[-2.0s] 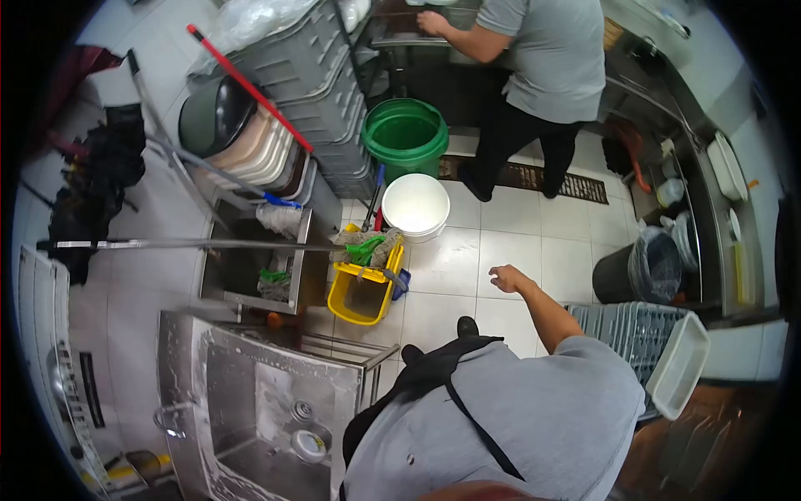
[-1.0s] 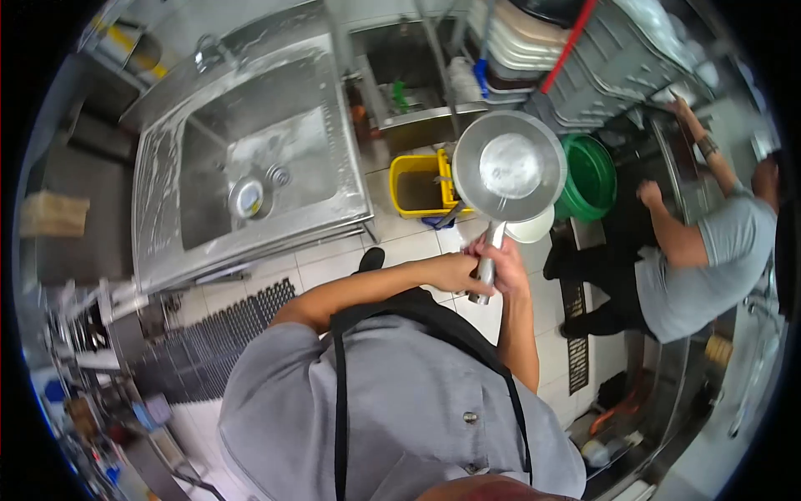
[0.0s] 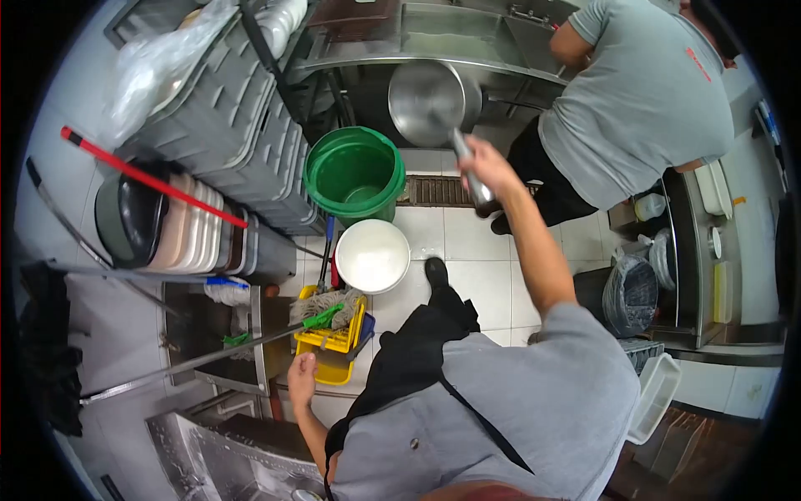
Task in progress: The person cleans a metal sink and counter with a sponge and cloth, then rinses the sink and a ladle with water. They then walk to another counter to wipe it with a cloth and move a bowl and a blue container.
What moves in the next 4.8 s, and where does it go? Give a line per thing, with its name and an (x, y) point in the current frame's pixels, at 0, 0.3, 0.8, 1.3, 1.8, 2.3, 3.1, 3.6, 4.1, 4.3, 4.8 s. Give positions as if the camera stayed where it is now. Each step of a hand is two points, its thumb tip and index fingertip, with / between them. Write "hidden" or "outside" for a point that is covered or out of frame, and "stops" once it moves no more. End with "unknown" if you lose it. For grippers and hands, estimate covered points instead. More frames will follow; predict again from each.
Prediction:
metal saucepan with long handle: (431, 104) (474, 10) (463, 43) (451, 18) (418, 29) (282, 333) (238, 445) (175, 434) (186, 448) (197, 457) (233, 500)
left hand: (311, 353)/(313, 353) (341, 352)/(343, 357) (387, 348)/(386, 352) (374, 338)/(377, 344) (359, 375)/(356, 380) (326, 471)/(323, 479) (295, 458)/(281, 473) (294, 454)/(277, 469) (288, 450)/(272, 466) (289, 452)/(274, 467) outside
right hand: (460, 162)/(457, 149) (477, 41)/(479, 35) (461, 54)/(461, 57) (460, 30)/(463, 32) (464, 29)/(456, 35) (363, 314)/(325, 312) (252, 455)/(243, 442) (166, 440)/(166, 441) (173, 441)/(169, 435) (189, 451)/(188, 449) outside/(238, 498)

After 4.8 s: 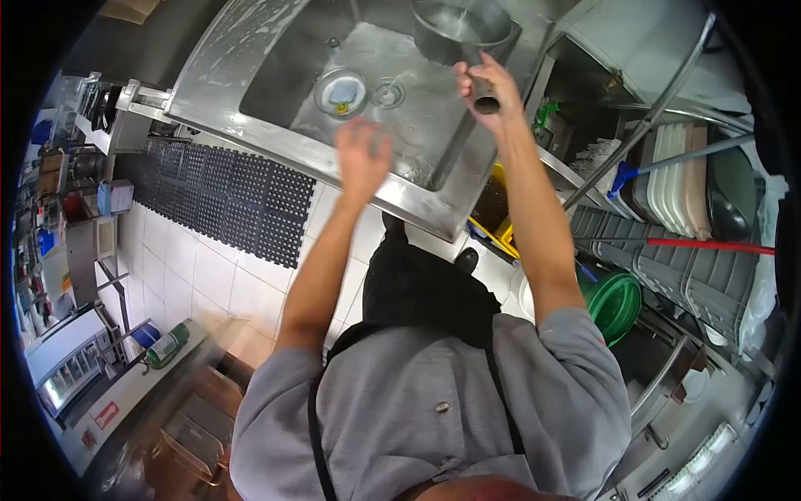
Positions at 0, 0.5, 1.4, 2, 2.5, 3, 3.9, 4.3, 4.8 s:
metal saucepan with long handle: (462, 28) (417, 52) stops
light blue scouring sponge: (342, 91) (342, 91) (406, 49) (476, 150) (491, 128) (485, 116) (456, 123) (499, 106) (435, 179)
left hand: (387, 136)/(376, 122) (279, 114)/(274, 109) (296, 109)/(291, 106) (507, 149)/(510, 113) stops
right hand: (473, 66)/(473, 47) (411, 85)/(416, 76) (424, 66)/(415, 39) (465, 158)/(485, 136) (481, 126)/(497, 114) (475, 112)/(485, 106) (455, 122)/(452, 123) (486, 118)/(489, 107) (432, 183)/(433, 175)

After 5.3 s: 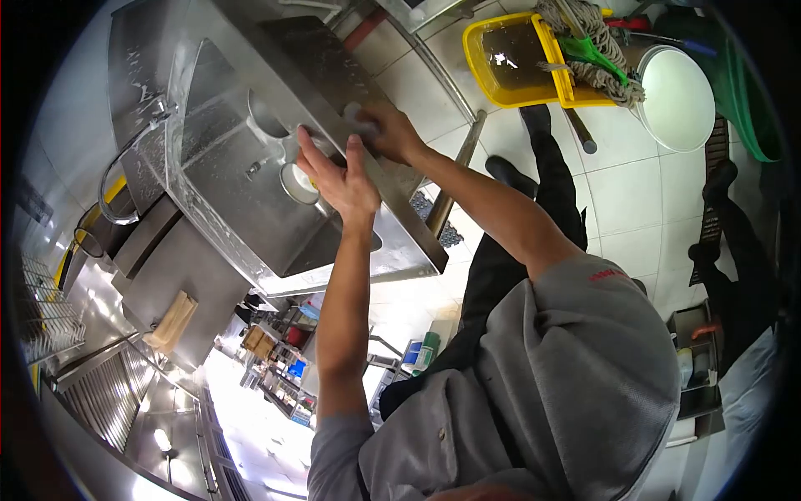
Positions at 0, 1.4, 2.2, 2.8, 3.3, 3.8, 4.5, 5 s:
light blue scouring sponge: (360, 120) hidden (346, 219) (361, 209) (375, 199) (389, 204) (378, 200) (377, 208)
left hand: (356, 137)/(301, 128) (465, 303)/(469, 299) (490, 306)/(496, 302) (522, 300)/(528, 295) (518, 306)/(524, 301) (521, 304)/(527, 299) (530, 296)/(536, 291) (539, 292)/(546, 286)
right hand: (366, 133)/(362, 118) (330, 248)/(324, 243) (346, 217)/(340, 221) (386, 197)/(381, 198) (383, 199)/(376, 198) (392, 207)/(386, 204) (397, 202)/(391, 194) (390, 210)/(384, 203)

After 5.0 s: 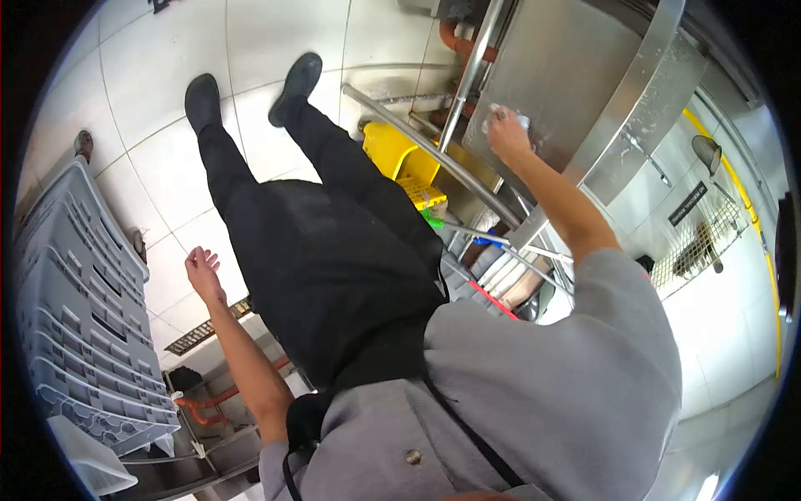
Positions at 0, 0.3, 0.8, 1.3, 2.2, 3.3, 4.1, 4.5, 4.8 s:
light blue scouring sponge: (507, 120) (516, 129) (489, 119) (490, 112) (523, 115) (589, 4) (625, 23) (586, 104) (543, 160)
right hand: (498, 132)/(496, 117) (500, 137)/(501, 122) (477, 115)/(475, 99) (470, 116)/(472, 106) (506, 143)/(502, 120) outside (602, 47)/(615, 37) (550, 117)/(567, 110) (523, 161)/(542, 150)

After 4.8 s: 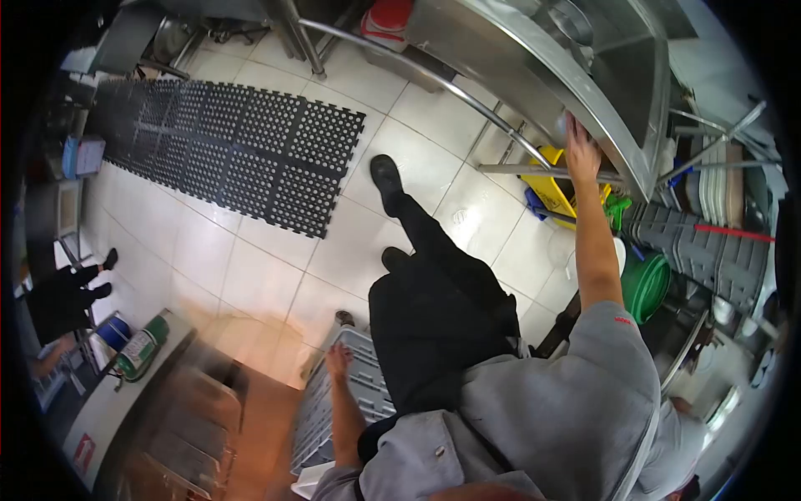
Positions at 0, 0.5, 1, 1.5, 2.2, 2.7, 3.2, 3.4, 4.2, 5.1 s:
metal saucepan with long handle: (571, 23) (571, 23) (571, 23) (571, 23) (568, 14) (642, 10) hidden hidden hidden hidden
light blue scouring sponge: (564, 128) (646, 228) (683, 155) (485, 9) stops
left hand: (339, 338)/(343, 342) (352, 311)/(352, 313) (560, 155)/(545, 149) (531, 125)/(519, 127) outside outside outside outside outside outside
right hand: (571, 132)/(570, 108) (651, 218)/(646, 209) (690, 150)/(682, 141) (571, 26)/(566, 30) (565, 49)/(562, 61) (633, 42)/(629, 44) (711, 41)/(712, 42) unknown

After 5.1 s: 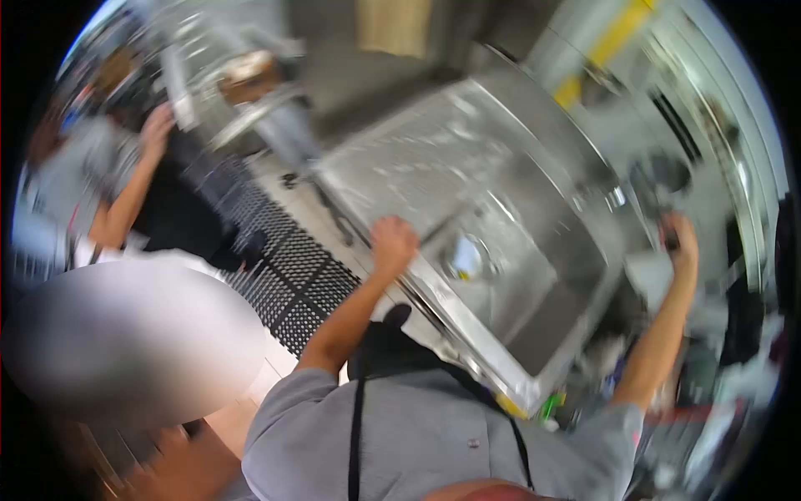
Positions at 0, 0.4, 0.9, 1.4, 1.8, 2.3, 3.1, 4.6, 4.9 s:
metal saucepan with long handle: (658, 182) (665, 190) (662, 179) (637, 161) (682, 268) (595, 464) outside outside outside
left hand: (413, 231)/(406, 221) (540, 228)/(538, 215) (632, 201)/(629, 201) (536, 186)/(534, 184) (500, 251)/(496, 247) (544, 376)/(542, 370) (581, 455)/(581, 451) (518, 486)/(515, 482) (533, 489)/(528, 486)
right hand: (673, 213)/(670, 216) (670, 226)/(676, 218) (664, 198)/(669, 194) (638, 174)/(652, 164) (640, 319)/(662, 304) (547, 486)/(569, 483) outside outside outside

